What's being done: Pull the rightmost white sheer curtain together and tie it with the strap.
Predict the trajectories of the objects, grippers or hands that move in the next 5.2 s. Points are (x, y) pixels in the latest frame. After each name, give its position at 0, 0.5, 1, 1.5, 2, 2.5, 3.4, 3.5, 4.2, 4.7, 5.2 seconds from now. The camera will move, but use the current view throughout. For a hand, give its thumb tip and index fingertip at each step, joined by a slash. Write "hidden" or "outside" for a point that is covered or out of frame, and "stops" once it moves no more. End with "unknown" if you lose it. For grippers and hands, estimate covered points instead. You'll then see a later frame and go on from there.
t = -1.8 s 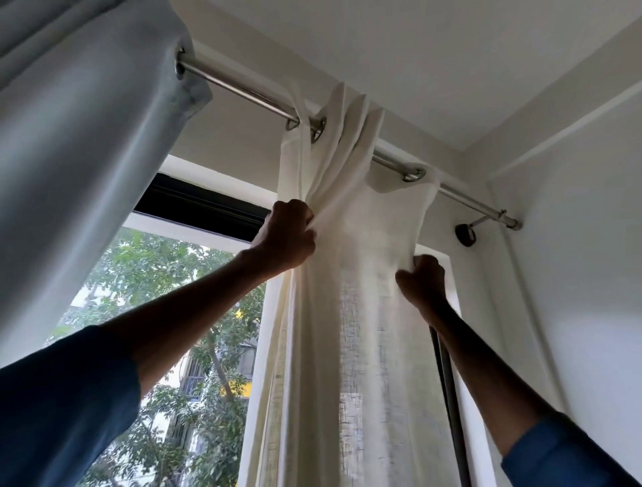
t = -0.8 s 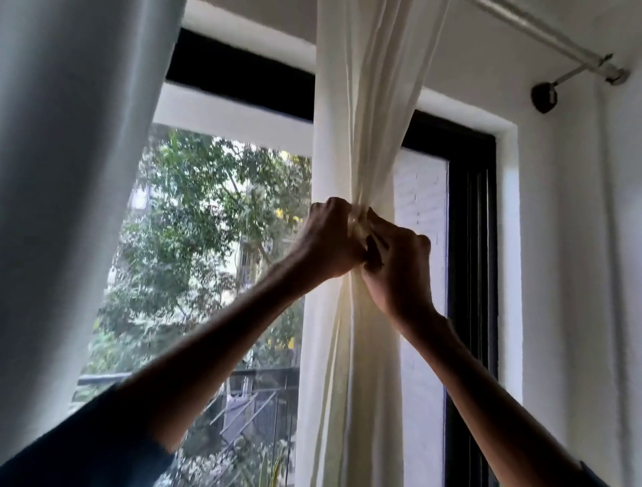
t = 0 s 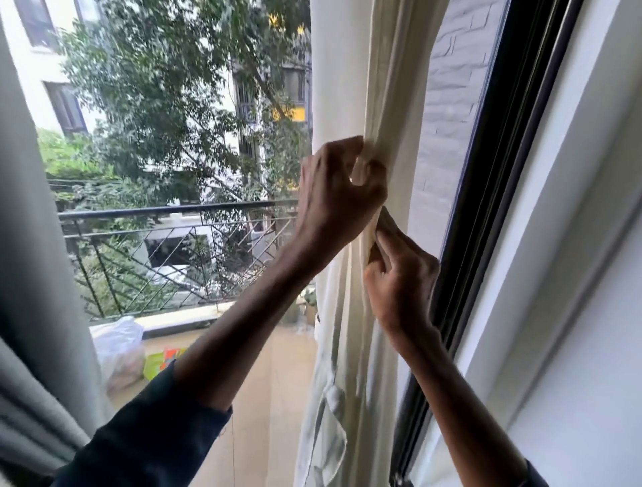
white sheer curtain: (361, 251) (374, 246) (370, 245) (371, 294) (381, 303) (375, 313) (373, 311) (375, 312) (371, 319) (363, 314) (363, 316)
white fabric strap: (333, 422) (333, 422) (333, 422) (333, 422) (333, 422) (333, 422) (333, 422) (333, 422) (333, 422) (333, 422) (386, 398)
left hand: (374, 154)/(365, 175) (369, 203)/(352, 221) (368, 218)/(365, 209) (366, 314)/(341, 305) (373, 361)/(359, 354) (376, 364)/(370, 373) (388, 351)/(358, 382) (396, 368)/(356, 381) (391, 388)/(363, 388) (370, 362)/(376, 357) (369, 364)/(374, 368)
right hand: (391, 253)/(377, 206) (401, 232)/(396, 224) (387, 245)/(374, 222) (377, 331)/(381, 328) (380, 364)/(392, 384) (365, 402)/(361, 394) (373, 384)/(375, 406) (376, 386)/(374, 408) (372, 396)/(368, 395) (383, 390)/(386, 371) (372, 395)/(366, 392)

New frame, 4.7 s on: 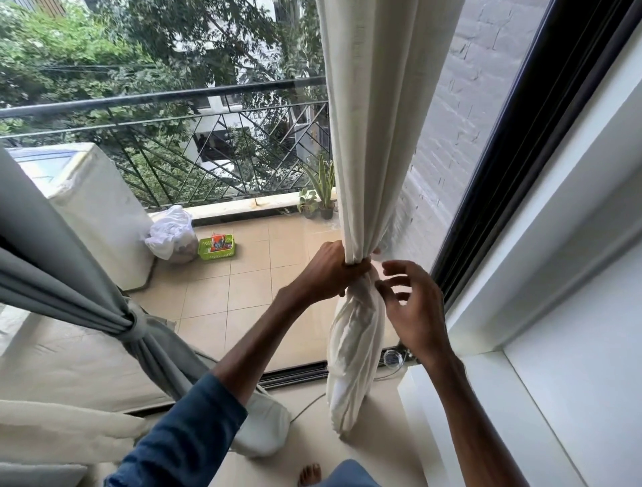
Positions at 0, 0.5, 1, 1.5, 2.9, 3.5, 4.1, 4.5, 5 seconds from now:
white sheer curtain: (365, 206) (366, 208) (362, 210) (367, 217) (371, 205) (355, 215) (361, 221) (358, 222) (351, 209)
white fabric strap: (361, 296) (363, 293) (374, 331) (381, 281) (357, 300) (364, 303) (355, 311) (349, 306) (329, 316)
left hand: (367, 256)/(376, 252) (366, 258)/(372, 262) (364, 262)/(366, 265) (377, 278)/(367, 275) (367, 253)/(362, 263) (362, 269)/(362, 283) (373, 298)/(372, 288) (364, 281)/(331, 287) (356, 255)/(339, 265)
right hand: (378, 284)/(384, 266) (364, 288)/(359, 285) (369, 298)/(373, 299) (382, 277)/(383, 275) (348, 304)/(359, 292) (381, 300)/(381, 295) (351, 282)/(362, 286) (353, 298)/(358, 310) (333, 328)/(343, 299)

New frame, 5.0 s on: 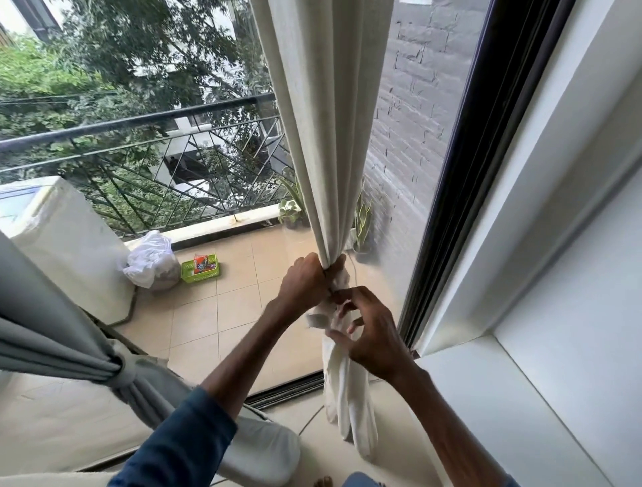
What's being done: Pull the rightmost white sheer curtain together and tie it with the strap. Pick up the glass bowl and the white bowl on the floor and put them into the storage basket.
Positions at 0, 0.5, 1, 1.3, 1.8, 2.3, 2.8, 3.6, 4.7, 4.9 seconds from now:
white sheer curtain: (333, 211) (328, 211) (337, 212) (338, 212) (338, 213) (347, 218) (352, 220) (343, 219) (373, 245) (398, 260)
white fabric strap: (323, 318) (344, 294) (342, 296) (343, 300) (342, 296) (347, 301) (353, 293) (342, 284) stops
left hand: (342, 255)/(327, 267) (340, 250)/(323, 269) (346, 260)/(333, 276) (354, 264)/(347, 280) (352, 260)/(342, 280) (362, 280)/(349, 298) (352, 277)/(347, 290) (350, 330)/(335, 361) (410, 362)/(401, 367) (404, 360)/(402, 366)
right hand: (329, 329)/(335, 299) (346, 302)/(349, 280) (349, 295)/(345, 286) (352, 292)/(354, 285) (350, 294)/(353, 284) (349, 290)/(362, 286) (354, 278)/(355, 279) (363, 323)/(376, 296) (425, 369)/(420, 366) (417, 355)/(413, 353)

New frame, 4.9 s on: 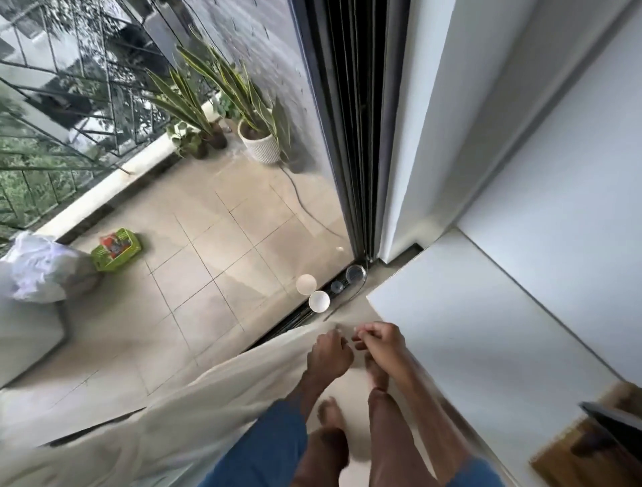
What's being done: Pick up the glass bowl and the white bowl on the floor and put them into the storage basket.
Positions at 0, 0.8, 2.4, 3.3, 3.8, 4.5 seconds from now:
white sheer curtain: (150, 442) (218, 359) (249, 331) (277, 228) stops
clear glass bowl: (355, 274) (355, 274) (346, 299) (386, 404) outside outside
small clear glass cup: (337, 287) (337, 287) (327, 303) (329, 410) outside outside
left hand: (346, 345)/(346, 348) (328, 323)/(325, 326) (329, 312)/(331, 312) (323, 419)/(330, 429) outside outside
right hand: (361, 333)/(354, 334) (345, 322)/(340, 322) (345, 311)/(343, 311) (382, 417)/(380, 421) outside outside

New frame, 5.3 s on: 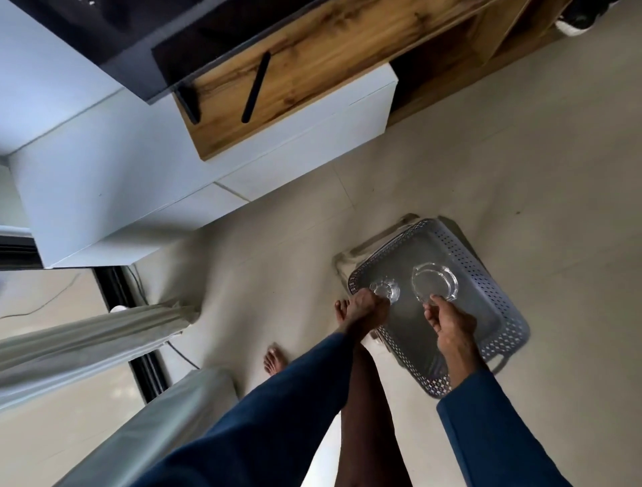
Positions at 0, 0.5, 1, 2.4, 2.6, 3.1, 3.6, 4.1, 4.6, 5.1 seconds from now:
white sheer curtain: (80, 346) (80, 346) (80, 346) (80, 346) (80, 346) outside (20, 447) (54, 432) (47, 436) outside
small clear glass cup: (385, 291) (397, 294) (407, 296) hidden hidden hidden hidden hidden hidden hidden
white bowl: (119, 309) (119, 309) (119, 309) (119, 309) (119, 309) (119, 309) (119, 309) (119, 315) (133, 313) (124, 324)
right hand: (430, 299)/(430, 304) (439, 293)/(438, 296) (425, 308)/(421, 308) (141, 312)/(140, 314) (111, 314)/(111, 315) (87, 303)/(81, 308) (104, 312)/(104, 313) (115, 312)/(127, 313) (136, 311)/(144, 309) (121, 321)/(133, 327)

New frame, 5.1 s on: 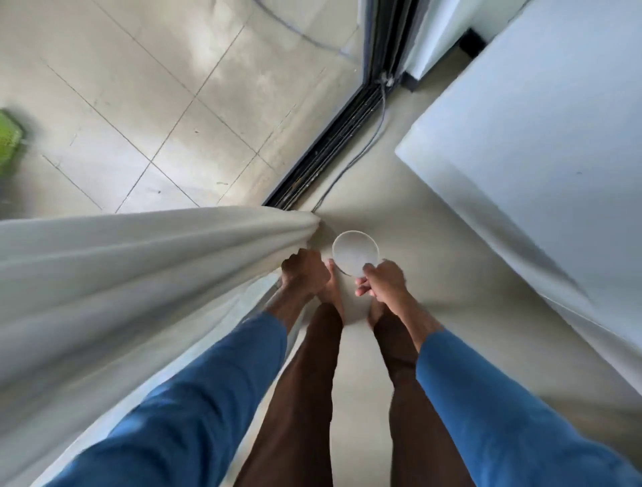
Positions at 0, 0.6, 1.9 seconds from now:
white sheer curtain: (120, 291) (22, 265) (22, 265)
white bowl: (355, 253) (478, 403) outside
left hand: (324, 265)/(315, 264) (378, 417)/(370, 409) outside
right hand: (368, 265)/(365, 283) (471, 410)/(448, 429) outside

